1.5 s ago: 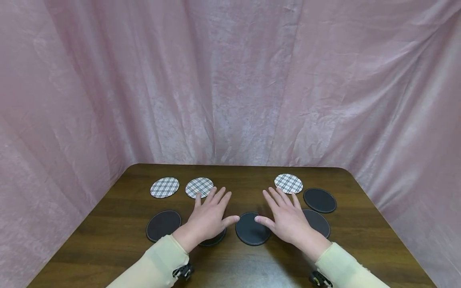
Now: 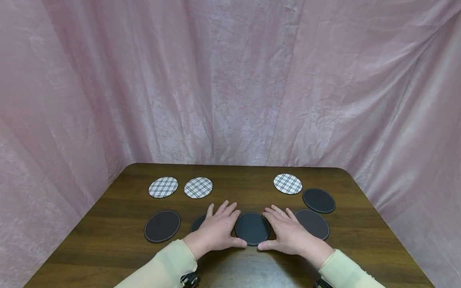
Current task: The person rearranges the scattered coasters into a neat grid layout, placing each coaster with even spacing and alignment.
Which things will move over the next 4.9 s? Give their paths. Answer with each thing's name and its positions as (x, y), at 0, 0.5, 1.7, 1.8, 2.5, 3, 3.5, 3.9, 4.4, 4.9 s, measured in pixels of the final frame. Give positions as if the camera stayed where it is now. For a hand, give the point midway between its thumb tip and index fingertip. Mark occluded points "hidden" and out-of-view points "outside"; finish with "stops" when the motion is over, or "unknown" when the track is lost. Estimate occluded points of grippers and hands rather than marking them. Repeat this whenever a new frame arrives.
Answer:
left hand: (241, 228) (240, 229) (242, 226) (242, 226) (242, 220) (242, 212) (248, 195) (256, 189) (263, 186) (264, 185)
right hand: (258, 229) (257, 230) (257, 226) (257, 225) (257, 221) (261, 211) (278, 192) (286, 187) (294, 186) (291, 188)

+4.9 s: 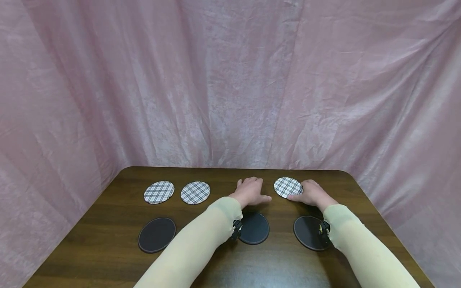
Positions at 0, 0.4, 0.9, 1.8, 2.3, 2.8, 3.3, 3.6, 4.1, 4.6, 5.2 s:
white plaid coaster: (288, 188) (284, 189) (276, 192) (272, 189) (259, 189) (253, 192) (251, 195) (250, 197) stops
left hand: (264, 189) (261, 189) (261, 193) (258, 192) (245, 191) (239, 196) (238, 199) (237, 201) (237, 200) (237, 201) (247, 195)
right hand: (292, 192) (289, 192) (282, 196) (277, 191) (264, 189) (258, 193) (256, 196) (255, 196) (255, 198) (256, 196) (273, 197)

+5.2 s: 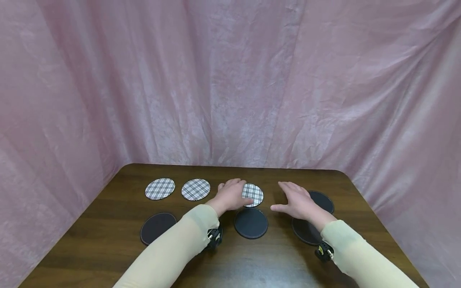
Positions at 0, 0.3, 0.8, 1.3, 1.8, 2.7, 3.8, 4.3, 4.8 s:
round dark brown coaster: (310, 229) (310, 229) (310, 229) (310, 229) (310, 229) (310, 229) (309, 228) (309, 227) (299, 219)
left hand: (247, 192) (253, 193) (266, 200) (281, 209) (295, 219) (295, 225) (293, 227) (294, 225) (283, 216)
right hand: (272, 194) (282, 200) (301, 210) (316, 222) (320, 229) (317, 231) (316, 231) (317, 228) (306, 221)

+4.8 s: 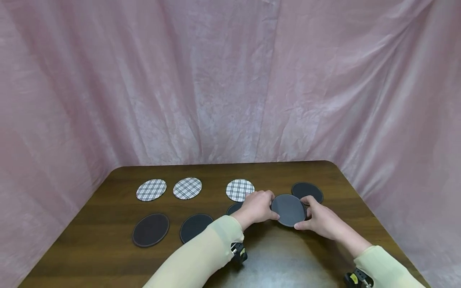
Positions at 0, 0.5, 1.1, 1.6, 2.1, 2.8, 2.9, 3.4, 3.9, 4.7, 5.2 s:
round dark brown coaster: (288, 210) (278, 210) (277, 212) (277, 214) stops
left hand: (273, 208) (263, 211) (253, 212) (254, 213) (254, 212) (255, 212) (256, 212) (258, 212) (259, 212) (270, 192) (281, 188)
right hand: (295, 212) (284, 211) (285, 212) (284, 214) (285, 215) (285, 215) (285, 215) (284, 215) (284, 215) (297, 198) (309, 194)

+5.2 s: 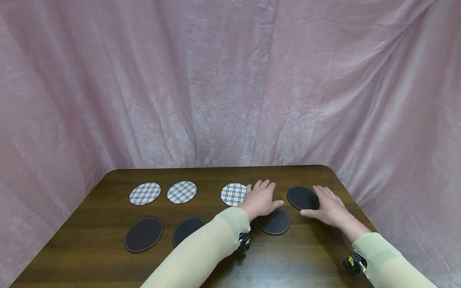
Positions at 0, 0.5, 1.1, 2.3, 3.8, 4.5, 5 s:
round black coaster: (303, 198) (303, 198) (303, 198) (303, 198) (279, 188) (271, 192) (269, 192)
left hand: (276, 193) (282, 192) (287, 195) (289, 201) (267, 188) (260, 195) (257, 194)
right hand: (304, 199) (312, 201) (314, 204) (310, 203) (285, 193) (279, 195) (276, 192)

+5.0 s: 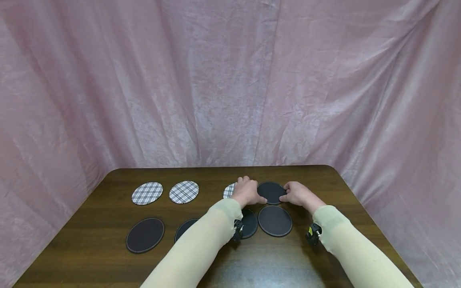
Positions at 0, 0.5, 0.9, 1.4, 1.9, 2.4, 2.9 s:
left hand: (260, 194) (249, 190) (244, 190) (244, 191) (236, 190) (218, 196) (205, 208)
right hand: (279, 193) (279, 193) (277, 193) (276, 193) (274, 188) (251, 193) (228, 206)

